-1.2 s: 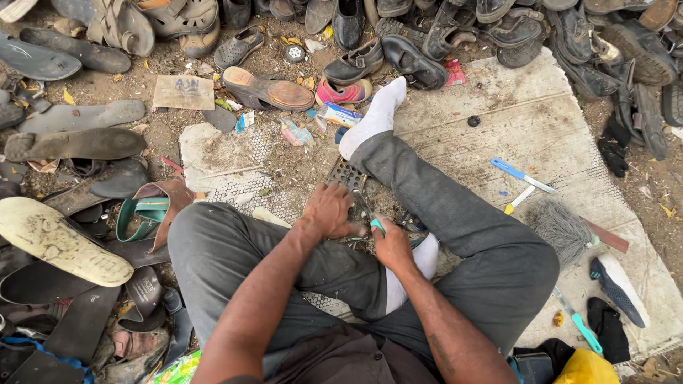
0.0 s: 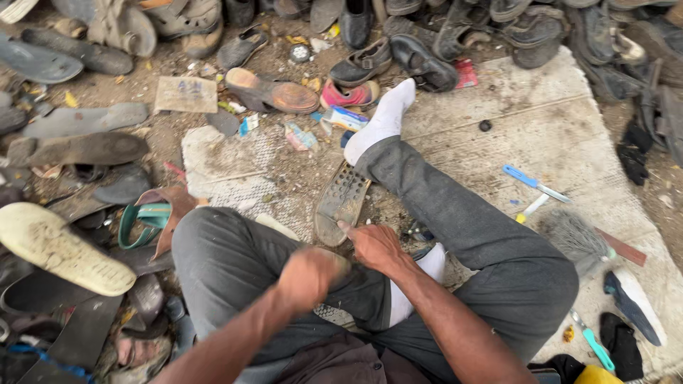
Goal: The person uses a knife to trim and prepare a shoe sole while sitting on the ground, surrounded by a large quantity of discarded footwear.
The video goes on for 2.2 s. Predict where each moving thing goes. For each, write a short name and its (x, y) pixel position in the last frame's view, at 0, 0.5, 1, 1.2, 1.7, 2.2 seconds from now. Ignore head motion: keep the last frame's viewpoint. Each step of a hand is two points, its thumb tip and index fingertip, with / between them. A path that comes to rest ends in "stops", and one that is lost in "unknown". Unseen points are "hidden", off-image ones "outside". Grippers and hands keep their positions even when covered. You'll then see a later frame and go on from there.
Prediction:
teal-handled knife: (348, 229) (399, 214) (409, 215) (429, 207) (514, 181) (405, 103)
worn brown shoe sole with grid pattern: (340, 203) (340, 203) (381, 206) (391, 212) (464, 211) hidden
left hand: (327, 280)/(334, 264) (199, 207)/(189, 215) (362, 197)/(346, 188) (368, 224)/(361, 241) (292, 162)/(298, 167) (309, 156)/(308, 176)
right hand: (360, 237)/(348, 229) (405, 229)/(408, 211) (393, 229)/(404, 237) (402, 216)/(414, 218) (479, 202)/(476, 195) (396, 108)/(395, 103)

